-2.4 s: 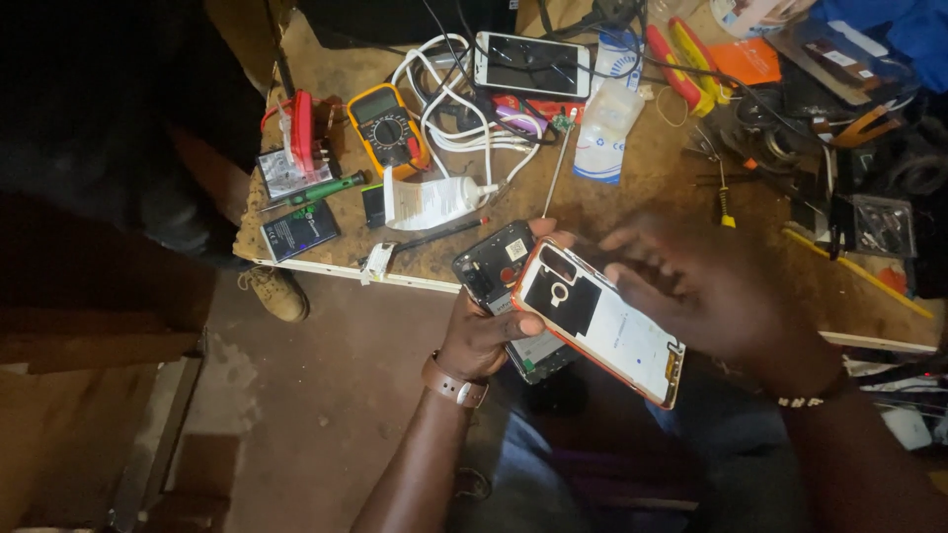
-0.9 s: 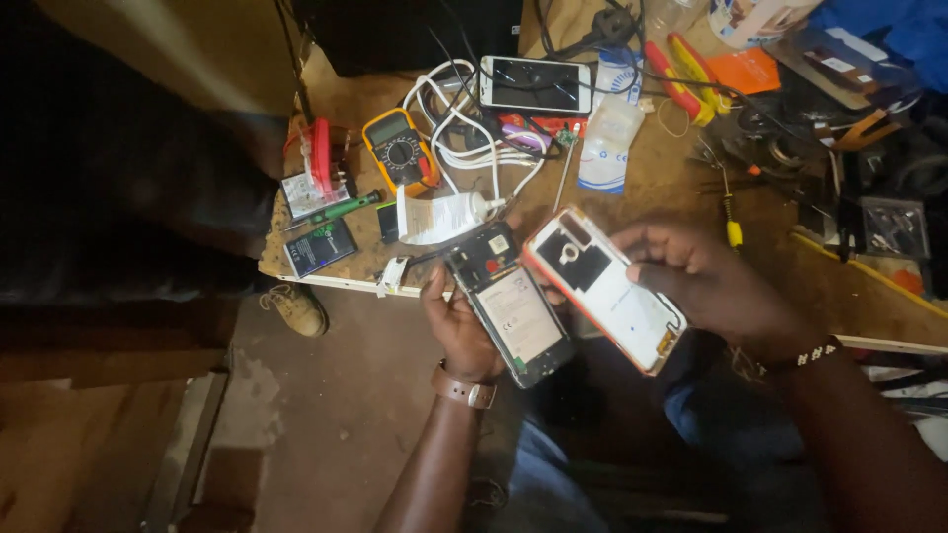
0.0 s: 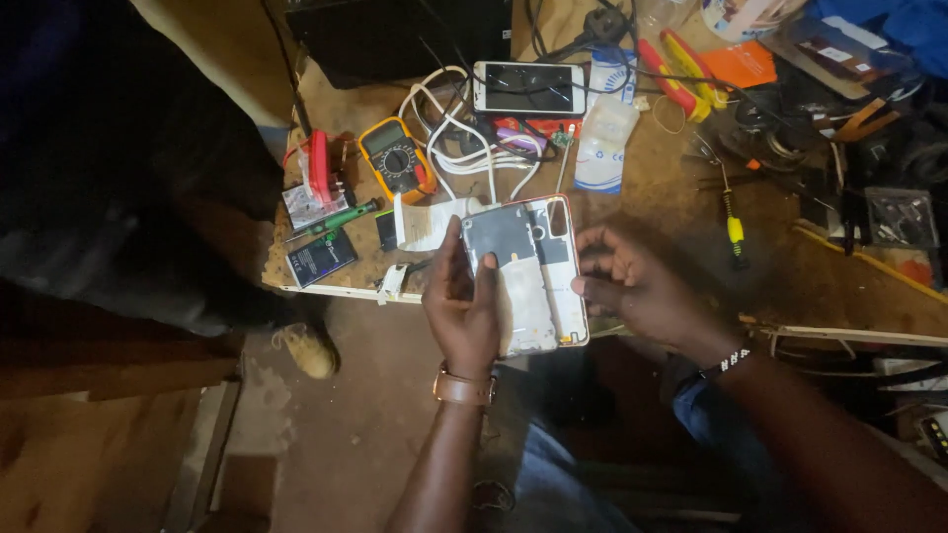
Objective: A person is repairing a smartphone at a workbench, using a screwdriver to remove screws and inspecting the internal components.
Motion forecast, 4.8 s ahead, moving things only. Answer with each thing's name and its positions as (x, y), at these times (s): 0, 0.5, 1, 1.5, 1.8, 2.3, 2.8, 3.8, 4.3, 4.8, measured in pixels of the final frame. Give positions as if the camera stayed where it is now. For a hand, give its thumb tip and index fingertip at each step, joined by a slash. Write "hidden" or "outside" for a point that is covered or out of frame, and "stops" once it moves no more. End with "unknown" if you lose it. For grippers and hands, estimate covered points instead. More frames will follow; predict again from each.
opened black smartphone body: (512, 278) (520, 283) (474, 293) (483, 306) (489, 308) (499, 314) (572, 322) (588, 323) stops
orange-edged phone back cover: (560, 271) (561, 276) (559, 292) (565, 311) (573, 311) (582, 298) (628, 323) (653, 328) stops
left hand: (490, 265)/(451, 225) (483, 265)/(460, 229) (430, 255)/(460, 242) (496, 281)/(469, 226) (502, 288)/(468, 224) (518, 302)/(491, 251) (583, 270)/(595, 241) (601, 307)/(593, 235) (604, 312)/(593, 233) (614, 313)/(601, 230)
right hand: (574, 287)/(570, 245) (567, 289)/(562, 253) (573, 286)/(558, 253) (571, 293)/(551, 283) (572, 285)/(551, 286) (595, 274)/(579, 274) (633, 296)/(617, 290) (658, 301)/(636, 289) (677, 300)/(644, 285) (675, 294)/(646, 276)

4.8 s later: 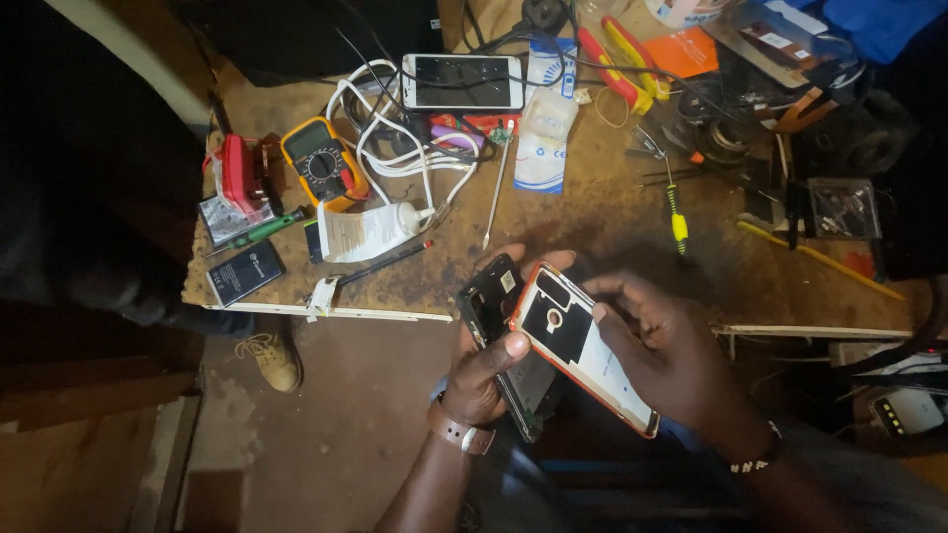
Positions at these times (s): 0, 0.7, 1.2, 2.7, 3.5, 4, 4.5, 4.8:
opened black smartphone body: (510, 355) (514, 358) (485, 346) (460, 327) (490, 302) (505, 312) (485, 309) (474, 311)
orange-edged phone back cover: (585, 349) (588, 354) (558, 353) (536, 342) (545, 293) (545, 308) (534, 302) (518, 313)
left hand: (527, 344)/(520, 246) (530, 342)/(528, 248) (478, 317)/(501, 244) (467, 293)/(484, 234) (461, 268)/(435, 238) (472, 269)/(458, 245) (443, 262)/(438, 235) (440, 260)/(439, 229)
right hand: (605, 311)/(578, 290) (603, 306)/(584, 286) (596, 349)/(570, 324) (572, 363)/(546, 349) (562, 337)/(555, 308) (542, 348)/(533, 321) (550, 342)/(541, 317) (543, 345)/(529, 320)

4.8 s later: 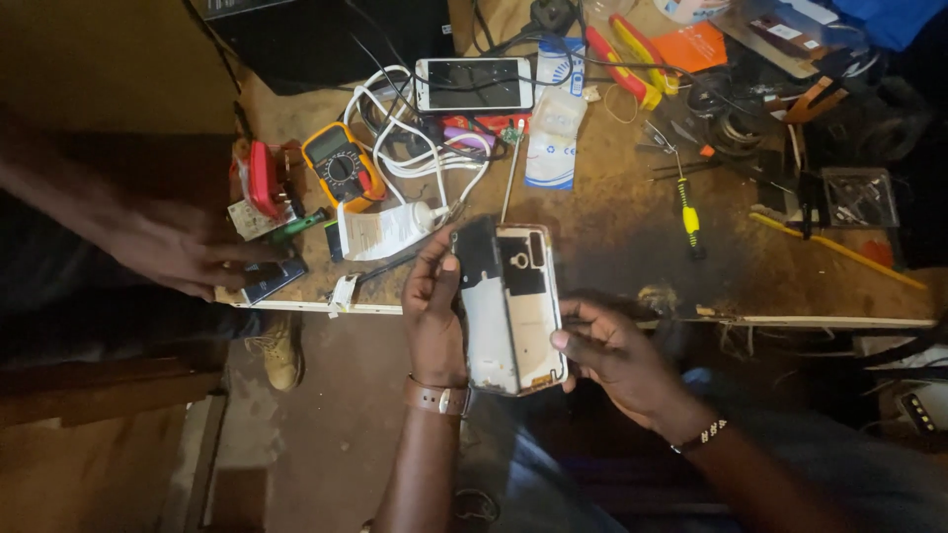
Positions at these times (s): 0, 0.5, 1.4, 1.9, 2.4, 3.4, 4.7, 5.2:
opened black smartphone body: (486, 305) (501, 308) (423, 297) (433, 324) (452, 337) (455, 330) (447, 325) (447, 324)
orange-edged phone back cover: (530, 308) (546, 298) (618, 235) (614, 250) (616, 243) (561, 237) stops
yellow and black screwdriver: (690, 218) (690, 218) (690, 218) (690, 218) (690, 218) (737, 157) (561, 246) (588, 231)
left hand: (453, 256)/(451, 226) (474, 265)/(459, 233) (396, 256)/(401, 227) (395, 298)/(477, 234) (410, 297)/(533, 246) (411, 294)/(530, 243) (413, 276)/(504, 234) (412, 272)/(503, 232)
right hand: (554, 337)/(540, 314) (559, 331)/(548, 308) (639, 272)/(636, 253) (642, 263)/(660, 257) (666, 253)/(677, 244) (731, 169)/(723, 141) (575, 207)/(576, 220) (617, 188)/(608, 233)

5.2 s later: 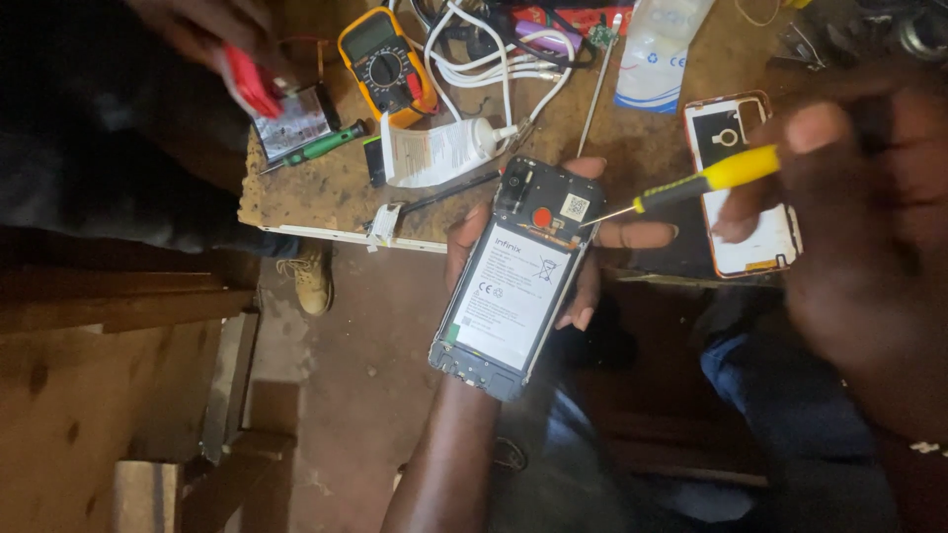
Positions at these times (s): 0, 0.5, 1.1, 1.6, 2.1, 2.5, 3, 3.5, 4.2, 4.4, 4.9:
opened black smartphone body: (517, 277) (442, 233) (461, 233) (465, 231) (462, 233) (482, 226) (522, 235) (524, 259) (527, 254) stops
yellow and black screwdriver: (735, 170) (672, 190) (618, 207) (620, 207) (616, 210) (658, 183) (765, 153) (737, 167) (739, 167) (735, 166) (680, 191)
left hand: (479, 208)/(598, 164) (381, 188)/(440, 106) (404, 187)/(460, 111) (408, 186)/(463, 112) (404, 186)/(461, 112) (425, 180)/(500, 141) (517, 199)/(545, 165) (543, 213)/(547, 212) (561, 224)/(559, 209) (552, 216)/(558, 210) (543, 205)/(550, 198)
right hand: (817, 105)/(765, 174) (697, 163)/(692, 180) (632, 195)/(630, 194) (632, 194)/(628, 197) (628, 193)/(624, 199) (683, 163)/(683, 173) (757, 164)/(809, 118) (724, 186)/(778, 136) (728, 185)/(782, 134) (721, 185)/(777, 131) (678, 211)/(712, 167)

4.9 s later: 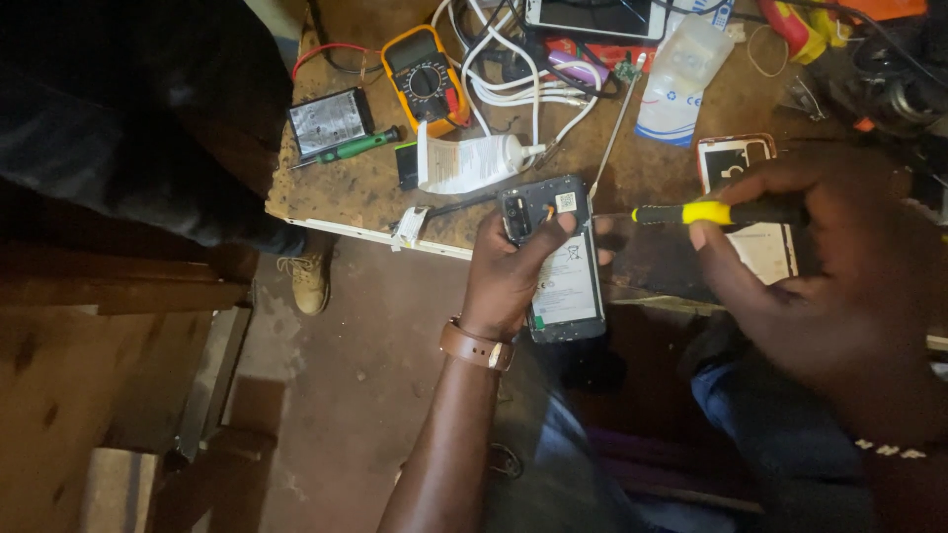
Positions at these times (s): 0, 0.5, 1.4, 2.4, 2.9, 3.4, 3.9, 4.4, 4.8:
yellow and black screwdriver: (704, 213) (680, 223) (680, 216) (669, 224) (666, 226) (642, 249) (651, 240) (662, 240) (659, 243)
left hand: (575, 217)/(578, 211) (574, 214)/(575, 210) (570, 213)/(558, 197) (572, 216)/(557, 182) (573, 215)/(560, 182) (581, 213)/(562, 185) (586, 215)/(561, 182) (586, 218)/(567, 193) (589, 216)/(569, 186)
right hand: (702, 231)/(737, 194) (679, 233)/(700, 212) (684, 233)/(705, 201) (682, 244)/(685, 216) (673, 248)/(682, 220) (637, 257)/(631, 222) (643, 261)/(629, 182) (637, 256)/(638, 176) (647, 265)/(637, 178)

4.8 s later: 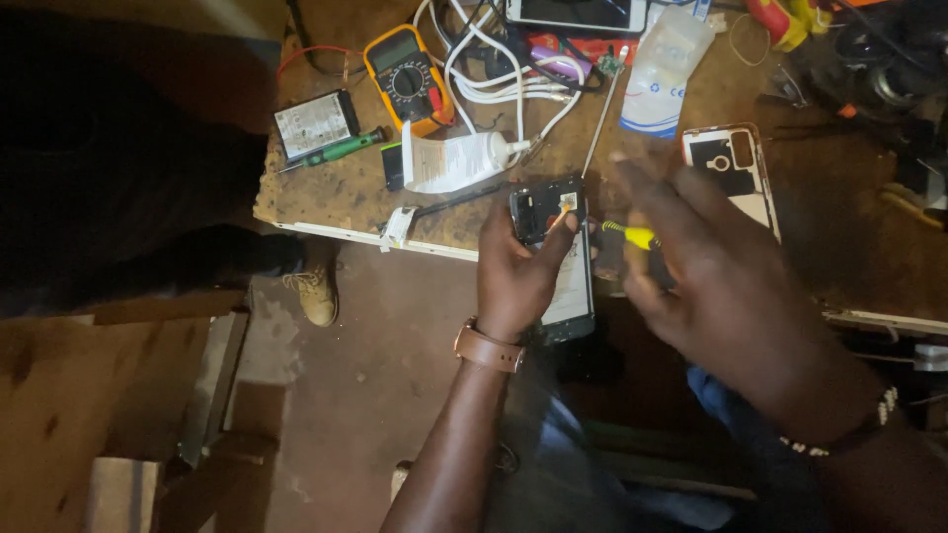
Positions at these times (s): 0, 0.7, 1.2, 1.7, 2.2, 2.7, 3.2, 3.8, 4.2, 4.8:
yellow and black screwdriver: (638, 235) (644, 228) (640, 229) (636, 231) (640, 225) (640, 231) (650, 231) (683, 213) (679, 210) (670, 216)
right hand: (628, 258)/(614, 171) (636, 253)/(617, 183) (620, 245)/(612, 193) (632, 256)/(602, 191) (627, 243)/(611, 199) (620, 236)/(615, 192) (618, 236)/(625, 186) (656, 217)/(667, 175) (653, 212)/(661, 170) (646, 223)/(653, 165)

